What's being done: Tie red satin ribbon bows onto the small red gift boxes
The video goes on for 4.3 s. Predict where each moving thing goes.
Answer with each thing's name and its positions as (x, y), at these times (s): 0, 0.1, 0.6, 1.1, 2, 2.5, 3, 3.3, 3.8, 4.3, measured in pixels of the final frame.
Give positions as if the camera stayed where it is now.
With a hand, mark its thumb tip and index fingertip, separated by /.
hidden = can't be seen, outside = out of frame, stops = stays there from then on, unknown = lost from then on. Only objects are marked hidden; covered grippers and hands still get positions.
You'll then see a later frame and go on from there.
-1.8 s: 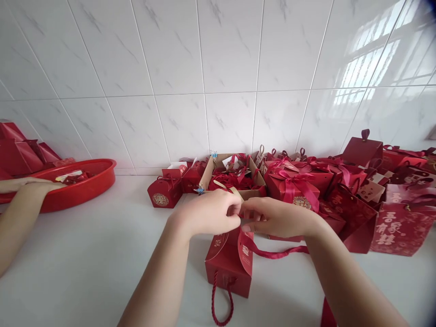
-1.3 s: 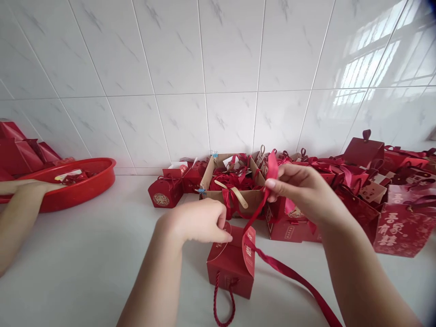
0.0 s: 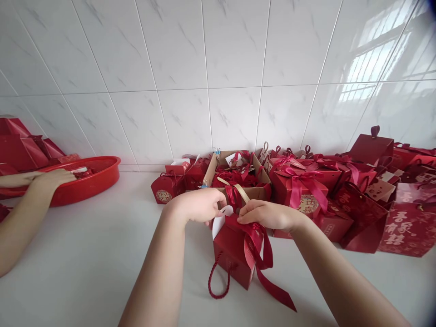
left hand: (220, 217)/(224, 216) (219, 217)/(224, 215) (218, 216)/(224, 217) (219, 216)/(223, 218) (216, 217)/(222, 218) (216, 216)/(220, 217) (218, 217)/(222, 219) (219, 215)/(222, 218) (225, 215)/(220, 216) (221, 166)/(221, 174)
right hand: (239, 223)/(256, 224) (240, 222)/(257, 223) (238, 220)/(255, 221) (238, 221)/(257, 220) (237, 219)/(255, 220) (234, 217)/(248, 222) (233, 219)/(250, 223) (234, 219)/(246, 225) (235, 220)/(249, 224) (252, 207)/(262, 218)

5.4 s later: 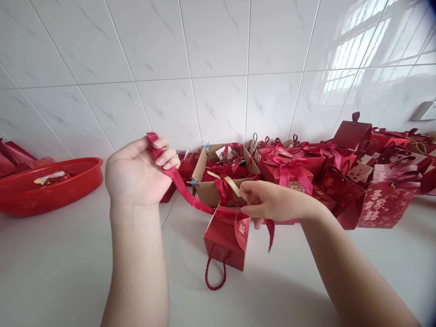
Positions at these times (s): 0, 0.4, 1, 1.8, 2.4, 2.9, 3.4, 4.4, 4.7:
small red gift box with rope handle: (228, 238) (228, 237) (235, 243) (241, 240) (242, 237) (241, 237) (247, 238) stops
red satin ribbon: (204, 207) (211, 209) (231, 220) (237, 218) (238, 215) (238, 217) (241, 216) stops
left hand: (154, 142)/(148, 141) (161, 134)/(160, 120) (182, 138)/(169, 128) (203, 154)/(193, 124) (213, 149)/(205, 129) (214, 149)/(210, 134) (223, 147)/(203, 136) (246, 164)/(237, 163) (248, 168)/(249, 166)
right hand: (244, 212)/(253, 205) (254, 192)/(241, 189) (274, 146)/(275, 154) (291, 138)/(296, 154) (283, 141)/(284, 149) (288, 137)/(290, 149) (283, 140)/(285, 148) (250, 163)/(245, 171) (256, 155)/(250, 171)

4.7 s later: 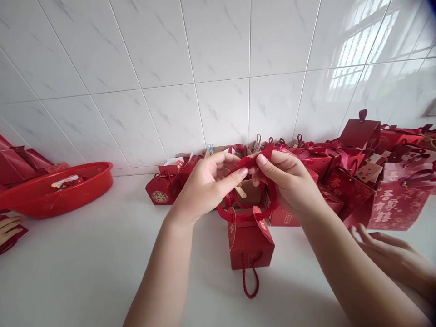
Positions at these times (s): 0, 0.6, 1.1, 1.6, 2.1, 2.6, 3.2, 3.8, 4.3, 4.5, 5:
small red gift box with rope handle: (250, 241) (249, 240) (252, 249) (253, 251) (247, 244) (246, 241) (249, 247) (246, 242) stops
red satin ribbon: (245, 215) (235, 202) (241, 176) (247, 216) (245, 223) (244, 224) (246, 225) (245, 226) (243, 229) stops
left hand: (252, 170)/(252, 168) (240, 160)/(215, 185) (225, 177)/(228, 169) (172, 231)/(177, 210) (167, 258)/(173, 243) (165, 263)/(171, 250) (224, 222)/(218, 211) (233, 224)/(224, 210) (235, 229)/(221, 239) (235, 232)/(213, 236) (236, 233)/(217, 238)
right hand: (259, 157)/(254, 173) (255, 180)/(244, 182) (271, 163)/(294, 184) (331, 208)/(352, 232) (335, 228)/(344, 247) (328, 236)/(334, 250) (266, 223)/(255, 218) (254, 220)/(267, 229) (253, 226)/(273, 236) (255, 227)/(277, 235) (260, 225)/(275, 234)

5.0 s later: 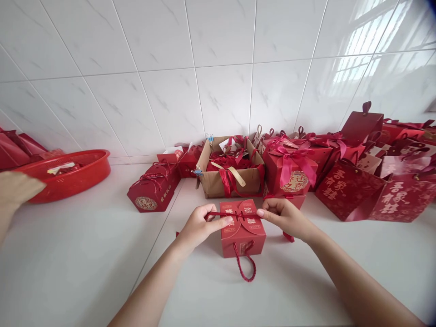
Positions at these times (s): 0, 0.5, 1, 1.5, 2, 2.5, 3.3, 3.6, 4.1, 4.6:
small red gift box with rope handle: (242, 229) (242, 230) (244, 230) (248, 234) (250, 240) (249, 237) (259, 246) (259, 245) stops
red satin ribbon: (240, 215) (241, 218) (242, 218) (249, 217) (255, 220) (253, 222) (252, 216) (254, 208) (253, 211) (249, 213)
left hand: (233, 218)/(214, 222) (233, 217)/(221, 223) (234, 218)/(221, 223) (235, 222)/(227, 208) (257, 205)/(253, 206) (231, 210)/(218, 223) (242, 210)/(248, 219) (256, 196)/(255, 191) (252, 215)/(245, 214) (252, 221)/(250, 220)
right hand: (257, 211)/(271, 220) (263, 200)/(271, 221) (260, 223)/(270, 226) (270, 218)/(263, 222) (258, 214)/(256, 207) (255, 212)/(249, 220) (253, 217)/(245, 221) (255, 219)/(257, 232) (254, 212)/(252, 225) (256, 215)/(253, 210)

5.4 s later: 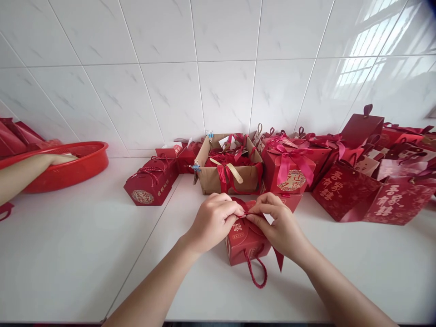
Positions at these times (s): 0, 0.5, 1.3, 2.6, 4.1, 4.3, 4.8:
small red gift box with rope handle: (247, 236) (245, 238) (240, 246) (239, 245) (243, 245) stops
red satin ribbon: (245, 213) (242, 214) (246, 225) (237, 229) (242, 226) (244, 228) (245, 225)
left hand: (234, 210)/(242, 219) (238, 210)/(241, 212) (237, 225)/(237, 227) (231, 222)/(232, 220) (247, 217)/(223, 222) (249, 221)/(221, 222) (248, 215)/(241, 225)
right hand: (250, 214)/(246, 218) (245, 215)/(242, 230) (258, 222)/(247, 214) (255, 225)/(234, 231) (257, 220)/(250, 222) (260, 218)/(252, 223) (261, 218)/(251, 217)

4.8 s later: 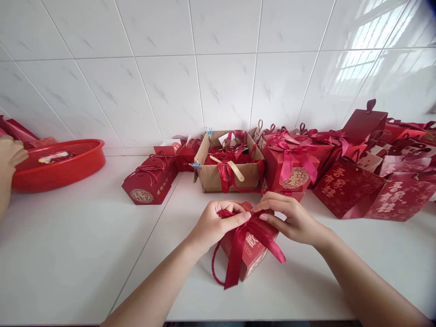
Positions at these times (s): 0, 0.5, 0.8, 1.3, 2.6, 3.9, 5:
left hand: (251, 214)/(244, 224) (254, 219)/(222, 222) (255, 223)/(221, 223) (253, 217)/(248, 220) (240, 205)/(250, 216) (234, 198)/(220, 222) (253, 226)/(248, 230)
right hand: (264, 216)/(253, 215) (262, 217)/(258, 220) (266, 215)/(264, 217) (267, 216)/(260, 209) (269, 213)/(258, 208) stops

